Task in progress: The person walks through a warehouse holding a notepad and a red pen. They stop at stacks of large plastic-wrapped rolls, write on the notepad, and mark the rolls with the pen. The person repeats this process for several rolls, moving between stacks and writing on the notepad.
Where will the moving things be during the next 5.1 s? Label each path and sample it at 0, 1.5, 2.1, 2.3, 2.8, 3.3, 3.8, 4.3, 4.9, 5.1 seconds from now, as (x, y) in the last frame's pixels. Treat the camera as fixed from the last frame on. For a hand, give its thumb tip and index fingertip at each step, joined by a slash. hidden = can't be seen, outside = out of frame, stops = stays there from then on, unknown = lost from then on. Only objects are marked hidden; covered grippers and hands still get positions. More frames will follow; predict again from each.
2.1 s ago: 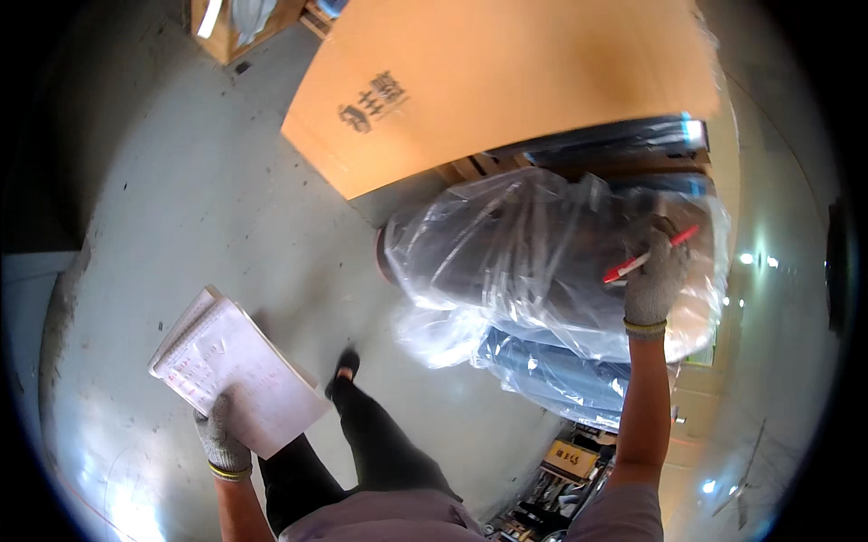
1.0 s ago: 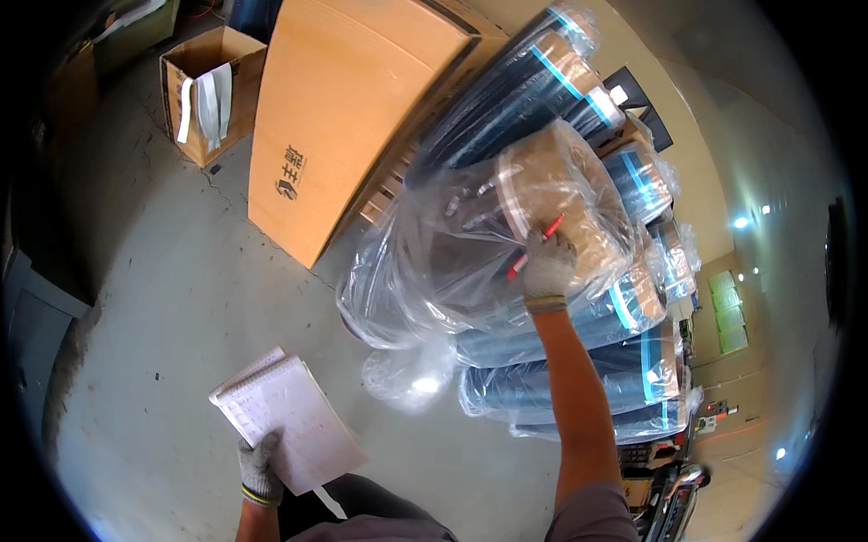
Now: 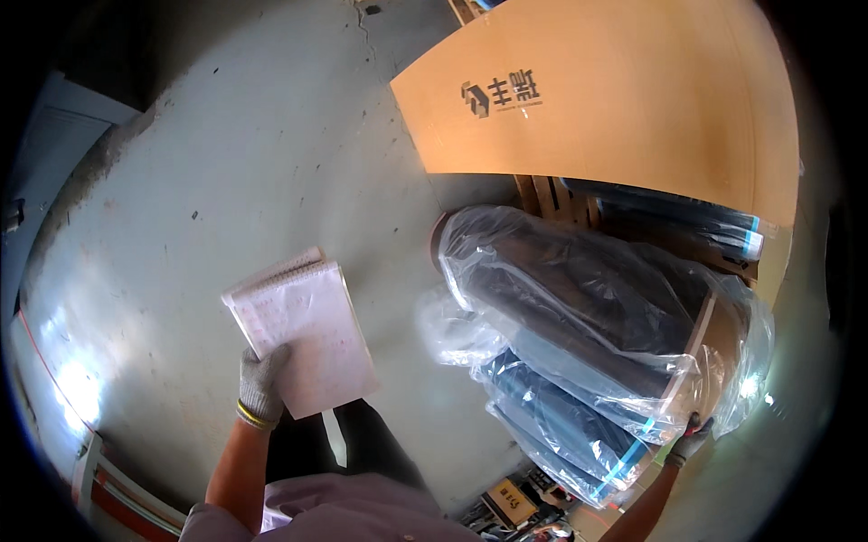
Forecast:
white spiral notepad: (302, 333) (262, 348) (269, 355) (271, 355) (281, 349) (289, 341) (280, 365) (340, 363) (375, 385) (365, 375)
red and white pen: (693, 430) (783, 262) (736, 357) (745, 318) (748, 321) (787, 408) (740, 335) (708, 382) (737, 350) (714, 365)
large clear plastic roll cover: (610, 318) (613, 257) (599, 257) (600, 260) (597, 250) (646, 258) (617, 266) (657, 300) (681, 297) (690, 325)
left hand: (283, 349)/(286, 330) (252, 371)/(254, 353) (263, 377)/(262, 360) (269, 376)/(269, 360) (275, 369)/(274, 354) (283, 359)/(284, 344) (264, 386)/(271, 370) (319, 388)/(314, 358) (359, 405)/(352, 371) (350, 397)/(345, 364)
right hand: (701, 414)/(709, 409) (777, 261)/(781, 254) (734, 335)/(754, 328) (745, 307)/(760, 310) (741, 310)/(761, 299) (784, 354)/(790, 351) (747, 326)/(747, 318) (712, 364)/(724, 357) (744, 338)/(751, 328) (726, 356)/(733, 342)

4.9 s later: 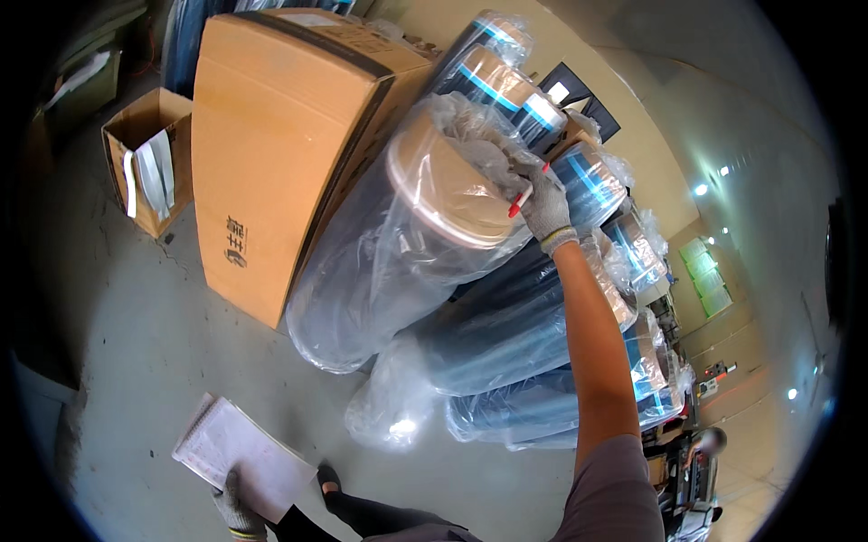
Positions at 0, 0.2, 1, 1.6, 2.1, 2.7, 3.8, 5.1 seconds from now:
white spiral notepad: (244, 458) (240, 456) (262, 459) (263, 453) (332, 441) (323, 428) (298, 407) (289, 376)
red and white pen: (528, 191) (530, 227) (424, 234) (452, 285) (514, 237) (453, 195) (422, 180) (490, 292)
large clear plastic roll cover: (410, 233) (440, 236) (451, 239) (440, 230) (468, 229) (452, 238) (448, 228) (438, 238)
left hand: (232, 470)/(228, 455) (230, 470)/(227, 455) (238, 475)/(243, 455) (246, 475)/(241, 452) (320, 453)/(313, 435) (312, 442)/(302, 423) (287, 422)/(268, 397) (275, 389)/(266, 367)
right hand: (513, 178)/(515, 164) (525, 208)/(521, 193) (402, 240)/(426, 205) (444, 291)/(453, 266) (501, 240)/(524, 218) (457, 187)/(461, 183) (416, 188)/(431, 161) (477, 292)/(500, 268)

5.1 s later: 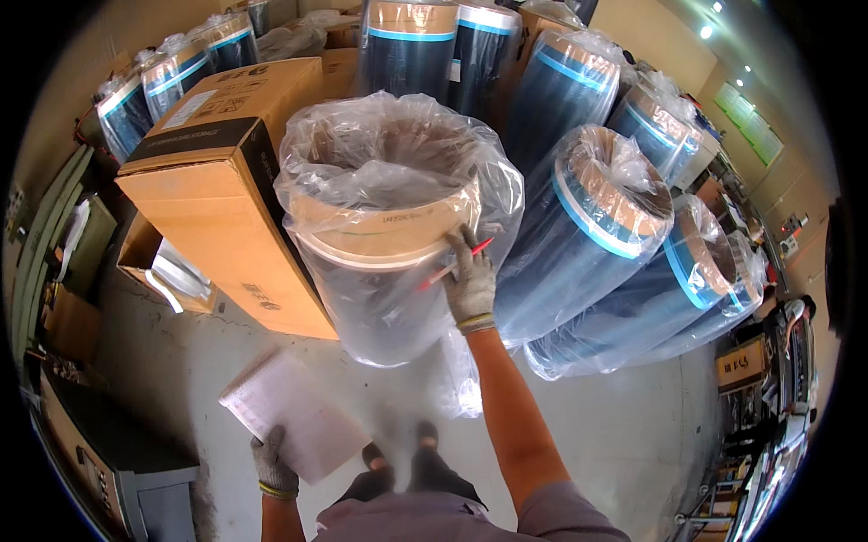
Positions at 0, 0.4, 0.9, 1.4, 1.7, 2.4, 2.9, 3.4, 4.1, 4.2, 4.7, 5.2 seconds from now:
white spiral notepad: (293, 413) (307, 418) (345, 396) (369, 400) (414, 380) (404, 391) (382, 421) (348, 455) (298, 480) (299, 479) (276, 496) (290, 531)
red and white pen: (454, 264) (444, 204) (469, 194) (448, 217) (495, 324) (454, 379) (477, 312) (462, 215) (443, 165) (480, 182) (523, 112) (463, 44)
large clear plastic roll cover: (396, 224) (391, 222) (398, 207) (394, 210) (398, 212) (398, 212) (398, 212) (388, 230) (395, 263) (404, 263) (421, 246) (428, 209)
left hand: (279, 429)/(277, 410) (296, 433)/(288, 416) (332, 414)/(332, 402) (351, 416)/(353, 402) (393, 400)/(392, 386) (397, 416)/(390, 399) (377, 440)/(371, 427) (343, 473)/(341, 461) (298, 496)/(298, 487) (299, 495)/(300, 486) (279, 513)/(282, 503) outside/(298, 536)
right hand: (443, 269)/(454, 236) (439, 215)/(446, 184) (447, 205)/(459, 182) (423, 225)/(439, 190) (464, 321)/(438, 312) (427, 363)/(424, 345) (447, 310)/(455, 283) (443, 213)/(443, 193) (432, 167)/(443, 136) (458, 168)/(468, 140) (498, 108)/(500, 94) (454, 52)/(463, 44)

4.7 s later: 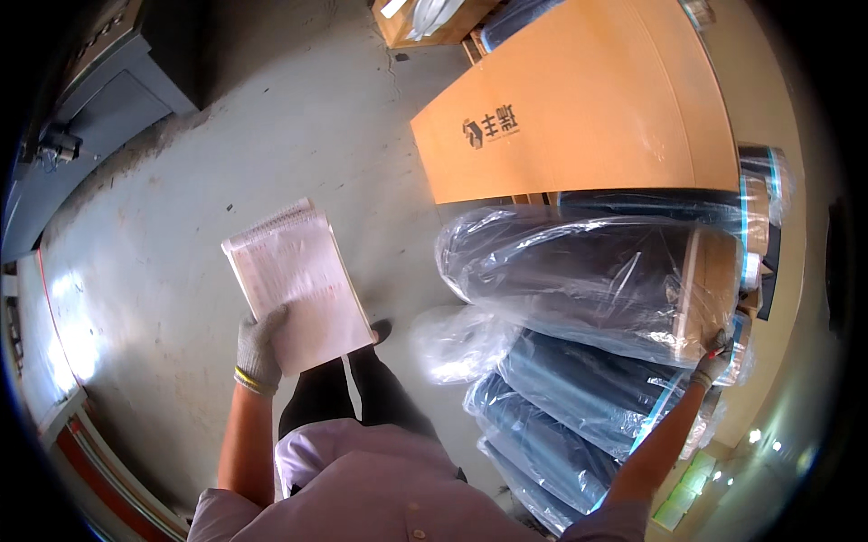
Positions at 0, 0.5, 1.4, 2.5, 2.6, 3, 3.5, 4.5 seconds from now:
white spiral notepad: (298, 287) (240, 313) (238, 308) (325, 372) (326, 381) (298, 405) (278, 383) (273, 374)
red and white pen: (717, 352) (751, 285) (744, 235) (669, 357) (669, 347) (732, 337) (716, 335) (721, 283)
large clear plastic roll cover: (594, 282) (611, 265) (604, 270) (597, 296) (595, 293) (612, 269) (605, 288) (592, 267)
left hand: (282, 311)/(288, 296) (229, 335)/(236, 322) (231, 330)/(236, 321) (315, 395)/(313, 375) (318, 404)/(315, 382) (296, 427)/(293, 408) (276, 407)/(275, 389) (271, 396)/(271, 380)
right hand: (720, 335)/(726, 330) (746, 279)/(749, 283) (738, 238)/(745, 255) (671, 349)/(686, 348) (677, 345)/(684, 341) (737, 329)/(739, 325) (718, 319)/(723, 322) (721, 276)/(730, 285)

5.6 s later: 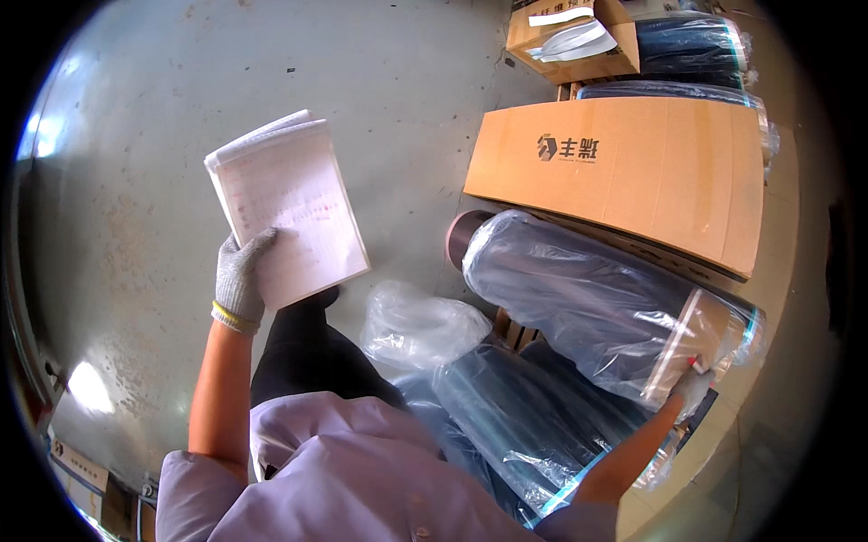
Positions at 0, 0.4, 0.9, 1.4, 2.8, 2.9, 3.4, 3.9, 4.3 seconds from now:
white spiral notepad: (287, 210) (286, 220) (350, 223) (410, 212) (551, 270) (553, 273) (520, 309) (481, 332) (487, 353)
red and white pen: (694, 362) (723, 308) (685, 364) (682, 342) (666, 399) (668, 388) (685, 386) (604, 344) (618, 354)
large clear plastic roll cover: (599, 305) (606, 292) (662, 322) (667, 356) (669, 364) (668, 362) (669, 366) (632, 330) (645, 358)
left hand: (270, 234)/(273, 219) (266, 244)/(271, 230) (325, 254)/(329, 222) (375, 225)/(383, 206) (549, 285)/(541, 254) (552, 289)/(541, 258) (521, 322)/(508, 294) (481, 349)/(468, 315) (492, 374)/(475, 336)
right hand: (700, 362)/(707, 370) (724, 310)/(735, 313) (692, 356)/(701, 363) (688, 343)/(690, 341) (671, 388)/(677, 389) (669, 381)/(675, 380) (688, 380)/(690, 376) (611, 335)/(610, 339) (628, 344)/(631, 354)

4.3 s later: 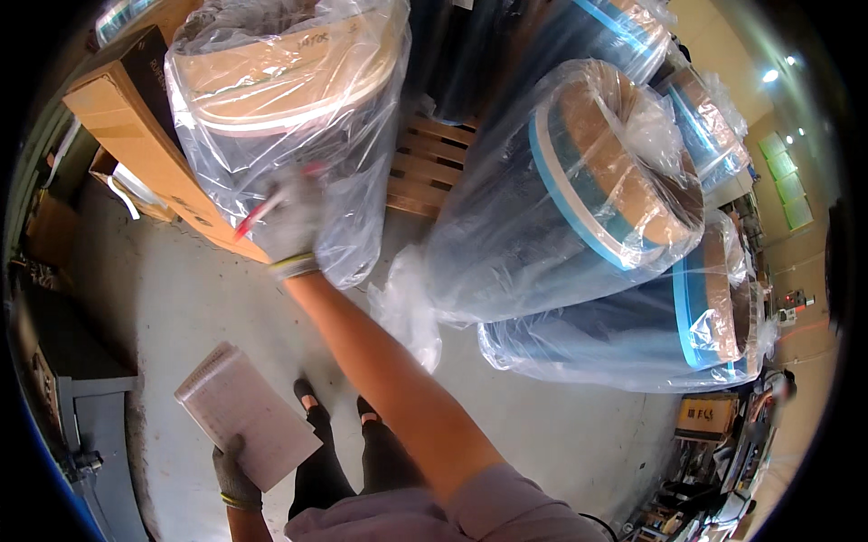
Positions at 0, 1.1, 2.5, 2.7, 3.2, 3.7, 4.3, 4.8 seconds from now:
white spiral notepad: (248, 415) (244, 429) (249, 457) (263, 452) (244, 450) (212, 442) (227, 424) (236, 433)
red and white pen: (274, 203) (424, 18) outside outside outside outside (760, 46) outside
large clear plastic roll cover: (296, 129) (313, 123) (386, 128) (391, 109) (424, 97) (423, 58) (454, 56) (402, 78)
left hand: (237, 438)/(237, 420) (235, 451)/(236, 434) (251, 468)/(256, 463) (265, 465)/(270, 459) (246, 464)/(250, 457) (211, 461)/(213, 448) (225, 444)/(228, 431) (234, 450)/(235, 438)
right hand: (259, 189)/(274, 176) (395, 19)/outside outside outside outside outside (747, 38)/(757, 55) outside

